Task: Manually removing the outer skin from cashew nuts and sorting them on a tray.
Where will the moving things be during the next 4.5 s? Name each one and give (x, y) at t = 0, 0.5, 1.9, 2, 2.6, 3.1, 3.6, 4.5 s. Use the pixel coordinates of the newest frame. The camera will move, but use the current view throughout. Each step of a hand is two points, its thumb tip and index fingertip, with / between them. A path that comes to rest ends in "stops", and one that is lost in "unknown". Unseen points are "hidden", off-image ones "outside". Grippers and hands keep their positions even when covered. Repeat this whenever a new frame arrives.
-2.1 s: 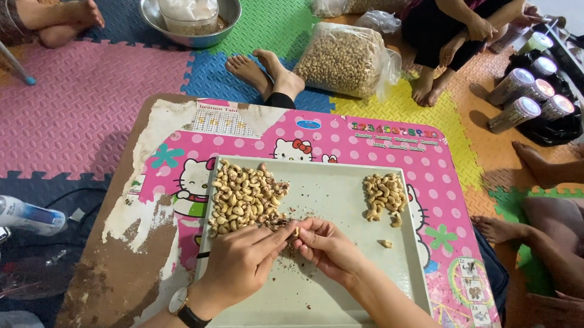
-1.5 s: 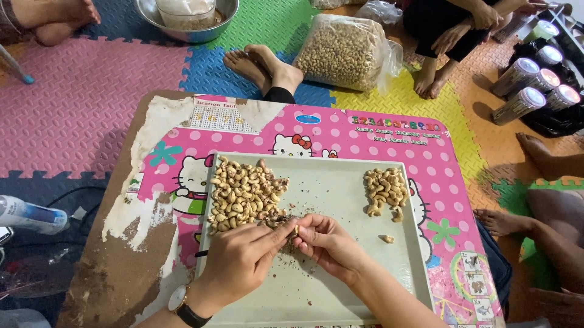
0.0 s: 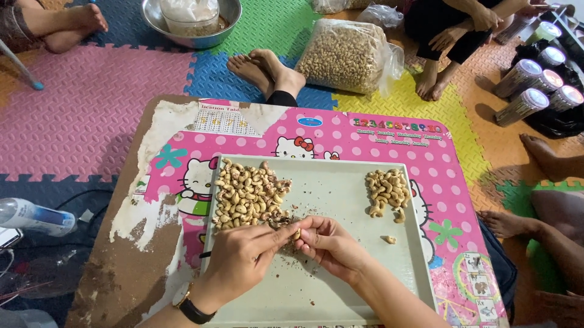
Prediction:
cashew nut: (297, 234) (296, 234) (294, 231) (295, 231) (295, 229) (294, 229) (296, 223) (299, 221)
left hand: (277, 243)/(300, 223) (280, 244)/(300, 224) (277, 239)/(296, 222) (277, 239)/(296, 223) (278, 239)/(297, 221) (276, 236)/(297, 218) (283, 235)/(280, 238) (280, 235)/(290, 211)
right hand: (303, 234)/(297, 228) (303, 235)/(298, 227) (300, 235)/(293, 225) (301, 235)/(294, 224) (302, 234)/(293, 223) (301, 235)/(295, 223) (304, 228)/(296, 216) (306, 227)/(304, 217)

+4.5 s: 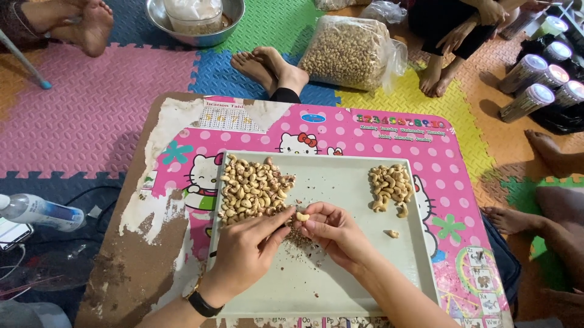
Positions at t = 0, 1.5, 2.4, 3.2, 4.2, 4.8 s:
small black-handled knife: (258, 237) (258, 238) (263, 231) (249, 245) (242, 236) (251, 239)
cashew nut: (302, 217) (302, 221) (300, 222) hidden hidden (380, 229)
left hand: (283, 231)/(293, 206) (285, 233)/(298, 210) (282, 228)/(280, 220) (274, 241)/(287, 237) (269, 231)/(282, 203) (278, 237)/(296, 206)
right hand: (309, 223)/(307, 213) (306, 230)/(307, 219) (303, 234)/(305, 216) (361, 217)/(352, 202) (307, 216)/(296, 207) (308, 221)/(300, 214)

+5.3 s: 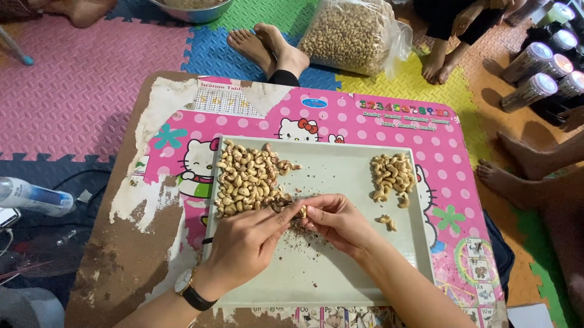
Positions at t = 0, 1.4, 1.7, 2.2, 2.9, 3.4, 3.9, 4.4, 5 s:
left hand: (281, 226)/(303, 199) (273, 221)/(303, 202) (275, 221)/(303, 201) (277, 224)/(305, 207) (278, 225)/(303, 201) (275, 221)/(302, 200) (276, 222)/(302, 200) (272, 220)/(301, 199) (282, 219)/(281, 216)

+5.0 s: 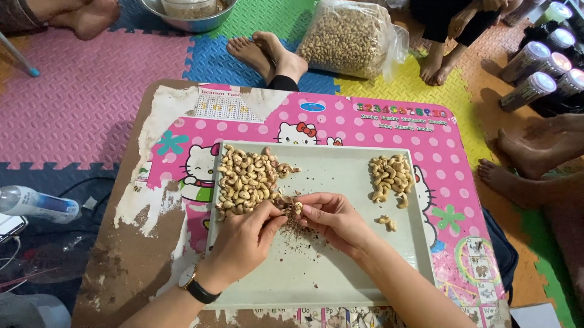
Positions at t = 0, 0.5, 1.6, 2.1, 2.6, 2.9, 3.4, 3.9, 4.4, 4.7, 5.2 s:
small black-handled knife: (260, 224) (266, 219) (260, 220) (259, 216) (267, 215) (267, 214) (268, 218) (252, 231) stops
cashew nut: hidden hidden hidden (285, 194) (309, 207) hidden hidden hidden hidden hidden hidden
left hand: (281, 219)/(279, 216) (272, 220)/(279, 206) (275, 214)/(267, 218) (263, 217)/(262, 217) (272, 218)/(283, 200) (272, 216)/(281, 200) (276, 218)/(284, 202) (281, 225)/(290, 199) (282, 221)/(290, 196) (279, 222)/(291, 198) (278, 222)/(293, 200)
right hand: (306, 211)/(298, 201) (301, 217)/(298, 203) (291, 194)/(285, 187) (293, 196)/(288, 194) (319, 205)/(312, 204) (377, 188)/(378, 182) (302, 214)/(295, 206) (300, 221)/(296, 205) (301, 222)/(299, 209) stops

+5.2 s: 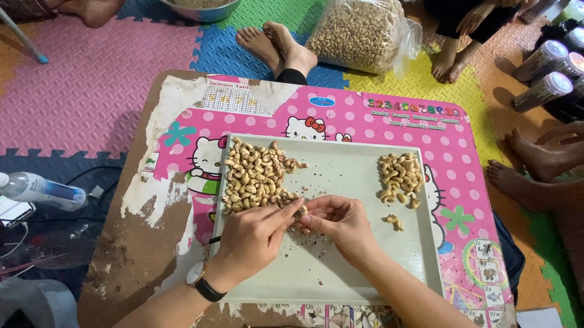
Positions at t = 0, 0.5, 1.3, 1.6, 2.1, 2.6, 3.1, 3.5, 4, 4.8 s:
small black-handled knife: (255, 226) (255, 226) (259, 229) (260, 230) (257, 228) (257, 227) (262, 225) (263, 228) (263, 227) (267, 218)
left hand: (285, 220)/(302, 197) (281, 221)/(304, 198) (284, 224)/(306, 204) (285, 226)/(305, 203) (284, 223)/(305, 203) (286, 224)/(306, 206) (290, 224)/(304, 204) (288, 226)/(306, 205) (290, 227)/(307, 208) (288, 216)/(281, 210)
right hand: (306, 221)/(305, 209) (306, 222)/(305, 210) (305, 227)/(310, 216) (305, 226)/(309, 216) (304, 228)/(309, 219) (305, 229)/(311, 219) (307, 225)/(311, 215) (306, 226)/(311, 216) (306, 227)/(312, 217) (317, 210)/(305, 200)

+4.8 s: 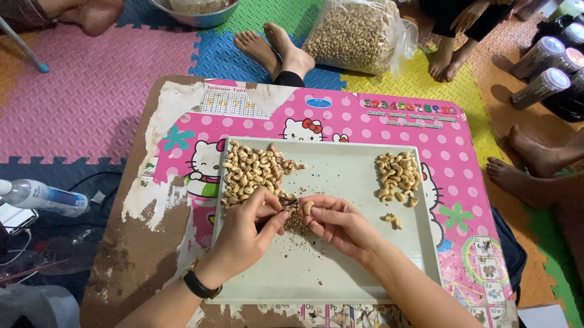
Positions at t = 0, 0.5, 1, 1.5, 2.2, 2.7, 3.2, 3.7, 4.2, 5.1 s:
small black-handled knife: (265, 220) (264, 214) (273, 229) (273, 230) (266, 229) (253, 228) (251, 223) (251, 221) (258, 226) (254, 228)
cashew nut: (308, 208) (339, 210) (371, 212) (402, 214) stops
left hand: (285, 217)/(278, 212) (282, 213)/(284, 199) (294, 226)/(298, 218) (289, 231)/(294, 223) (285, 225)/(302, 198) (280, 221)/(298, 195) (274, 218)/(295, 193) (273, 212)/(296, 193) (280, 221)/(292, 191) (282, 224)/(298, 195)
right hand: (315, 210)/(302, 201) (362, 195)/(355, 186) (344, 208)/(340, 193) (285, 174)/(283, 170) (310, 207)/(300, 205) (308, 210)/(301, 205) (308, 209)/(302, 203) (307, 206)/(296, 199) (309, 210)/(303, 194) (309, 213)/(304, 201)

